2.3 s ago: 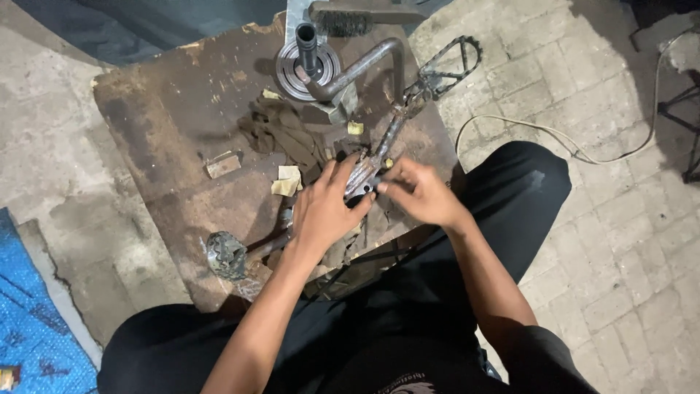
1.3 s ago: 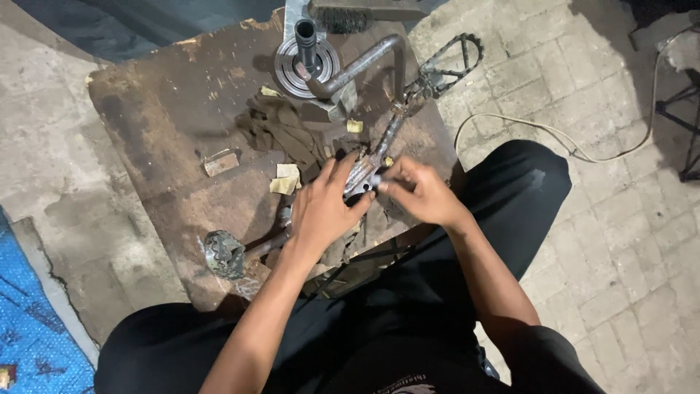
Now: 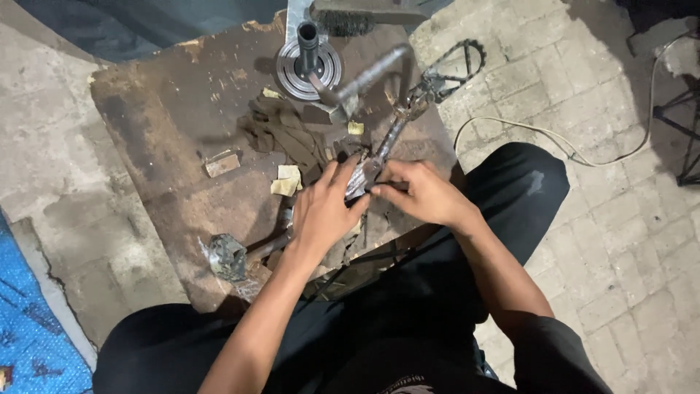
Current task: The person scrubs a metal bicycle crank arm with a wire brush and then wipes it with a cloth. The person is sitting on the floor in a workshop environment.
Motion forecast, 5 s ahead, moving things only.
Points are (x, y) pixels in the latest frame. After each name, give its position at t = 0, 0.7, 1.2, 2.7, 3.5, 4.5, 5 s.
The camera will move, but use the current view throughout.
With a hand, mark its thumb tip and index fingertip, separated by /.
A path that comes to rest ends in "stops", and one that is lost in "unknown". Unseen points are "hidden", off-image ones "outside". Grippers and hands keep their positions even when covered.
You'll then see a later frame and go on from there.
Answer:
small piece of dark sandpaper: (371, 186) (373, 189) (371, 190) (369, 194) (370, 188) (382, 167) (387, 157)
right hand: (380, 193)/(384, 186) (378, 193)/(383, 185) (382, 197)/(383, 188) (373, 200)/(377, 195) (374, 194)/(379, 188) (389, 167)/(396, 167) (386, 160)/(402, 159)

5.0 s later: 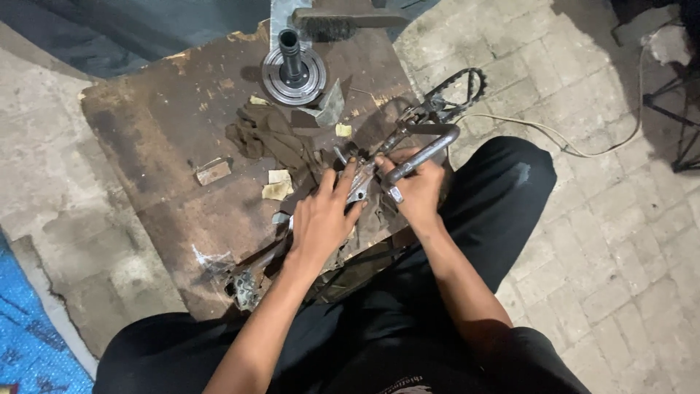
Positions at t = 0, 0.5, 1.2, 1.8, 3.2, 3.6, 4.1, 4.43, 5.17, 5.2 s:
small piece of dark sandpaper: (376, 160) hidden hidden hidden hidden hidden (390, 147) (388, 144) (374, 161) (376, 156)
right hand: (375, 163)/(390, 161) (383, 153)/(397, 158) (384, 173)/(384, 176) (393, 190)/(398, 201) (388, 197)/(396, 194) (403, 195)/(399, 193) (394, 146)/(402, 148) (391, 149)/(406, 153) (382, 157)/(399, 162) (381, 159)/(398, 163)

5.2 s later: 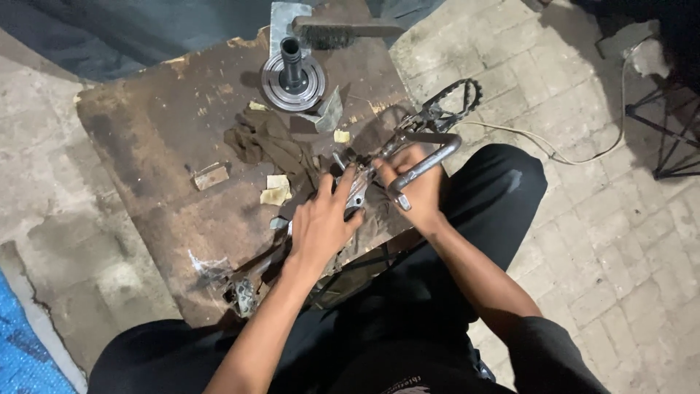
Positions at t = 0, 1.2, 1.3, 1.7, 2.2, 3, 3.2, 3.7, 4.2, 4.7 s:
right hand: (378, 164)/(395, 168) (378, 170)/(388, 173) (382, 158)/(397, 159) (377, 169)/(390, 171) (371, 163)/(387, 170) (380, 158)/(390, 166) (389, 152)/(401, 160) (388, 154)/(398, 165) (380, 164)/(391, 169) (383, 159)/(390, 157)

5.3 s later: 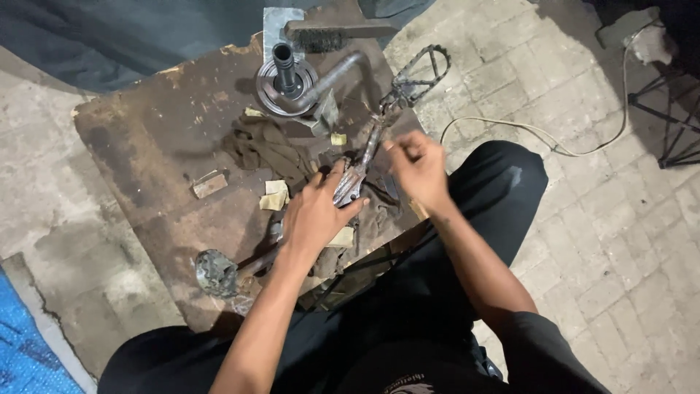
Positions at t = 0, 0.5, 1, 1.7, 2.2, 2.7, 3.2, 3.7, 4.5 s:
small piece of dark sandpaper: (386, 140) (390, 137) (394, 134) (379, 139) (371, 159) (365, 167) (368, 164) (370, 158) (373, 152)
right hand: (389, 144)/(391, 147) (371, 145)/(371, 132) (400, 137)/(395, 136) (378, 139)/(385, 136) (374, 158)/(375, 157) (372, 167)/(372, 164) (372, 164)/(377, 161) (374, 156)/(377, 157) (375, 151)/(379, 149)

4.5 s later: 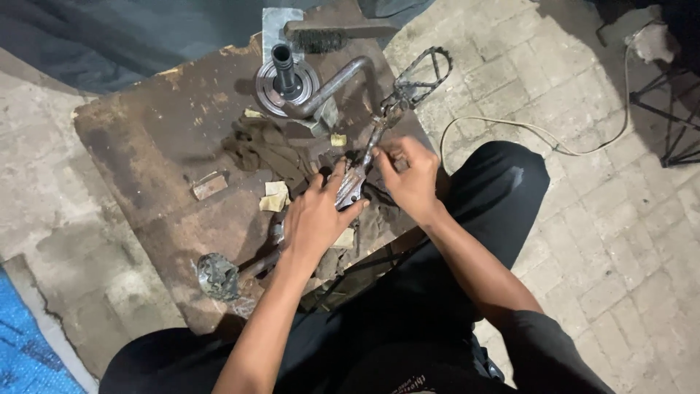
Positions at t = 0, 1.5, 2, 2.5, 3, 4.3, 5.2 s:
small piece of dark sandpaper: (374, 150) (380, 140) (373, 138) (370, 153) (403, 121) (398, 107) (417, 106)
right hand: (376, 149)/(380, 147) (385, 139)/(385, 141) (378, 138)/(383, 138) (370, 152)/(374, 158) (409, 119)/(403, 127) (400, 108)/(400, 112) (422, 110)/(417, 114)

